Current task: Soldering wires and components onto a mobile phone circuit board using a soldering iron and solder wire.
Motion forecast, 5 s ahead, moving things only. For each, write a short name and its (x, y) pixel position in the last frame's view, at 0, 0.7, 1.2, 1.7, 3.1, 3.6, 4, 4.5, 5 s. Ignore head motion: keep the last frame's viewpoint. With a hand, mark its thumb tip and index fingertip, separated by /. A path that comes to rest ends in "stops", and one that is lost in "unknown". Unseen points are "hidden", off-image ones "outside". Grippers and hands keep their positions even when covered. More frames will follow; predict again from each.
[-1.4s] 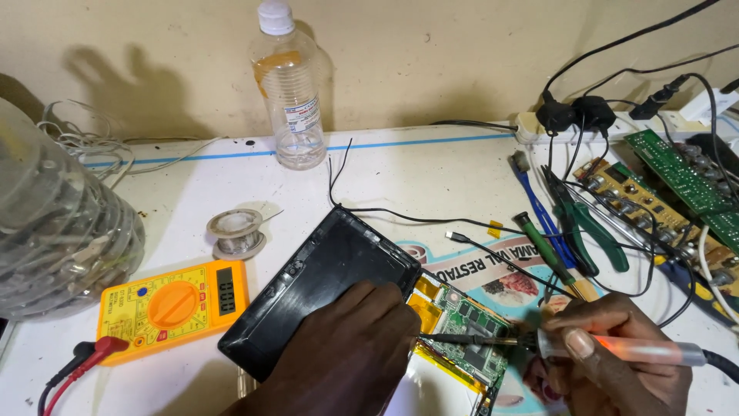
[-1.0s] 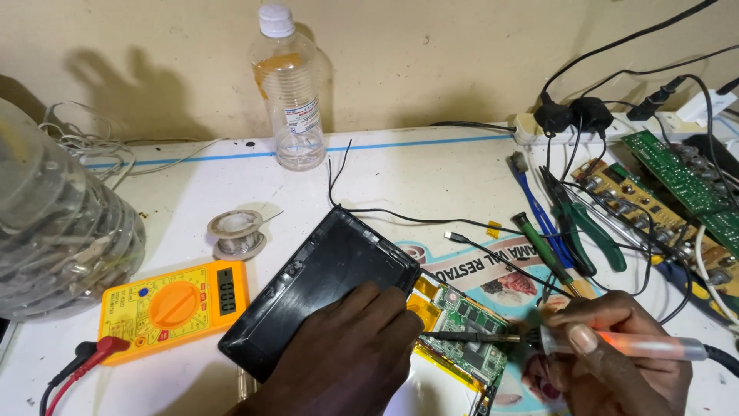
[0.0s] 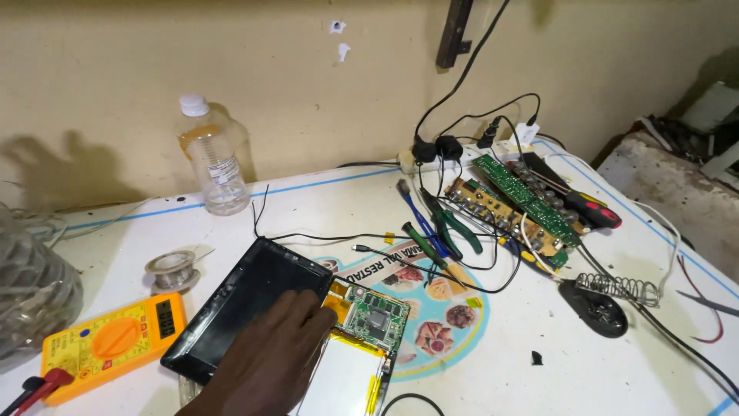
black tablet back cover: (246, 307) (279, 318) (270, 315) (272, 319) (251, 316) (235, 321) (229, 321) (245, 310) (245, 310)
open tablet body with circuit board and battery: (352, 356) (352, 356) (352, 356) (340, 359) (357, 347) (318, 366) (341, 360) (341, 360) (344, 353)
left hand: (323, 343)/(325, 334) (268, 289)/(271, 285) (238, 324)/(212, 273) (244, 309)/(259, 280) (220, 301)/(227, 276) (178, 279)/(212, 267) (174, 269)/(209, 269) (240, 324)/(238, 301) outside/(342, 382)

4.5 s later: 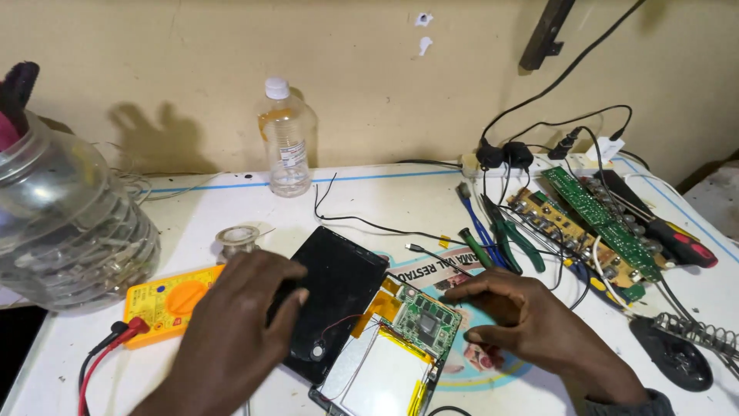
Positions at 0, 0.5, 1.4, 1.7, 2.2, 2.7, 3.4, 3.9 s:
black tablet back cover: (329, 300) (329, 300) (329, 300) (329, 300) (329, 300) (322, 296) (310, 325) (321, 332)
open tablet body with circuit board and battery: (389, 355) (392, 347) (391, 345) (393, 343) (391, 346) (372, 350) (388, 347) (401, 348)
left hand: (302, 301)/(303, 279) (413, 415)/(390, 376) (394, 402)/(385, 356) (378, 400)/(383, 359) (366, 387)/(368, 360) (290, 265)/(279, 259) (301, 251)/(314, 248) (301, 258)/(324, 249)
right hand: (463, 335)/(447, 295) (455, 326)/(444, 300) (458, 319)/(456, 282) (461, 314)/(457, 283) (448, 313)/(454, 289) (435, 306)/(432, 294) (449, 287)/(445, 276) (406, 289)/(404, 287)

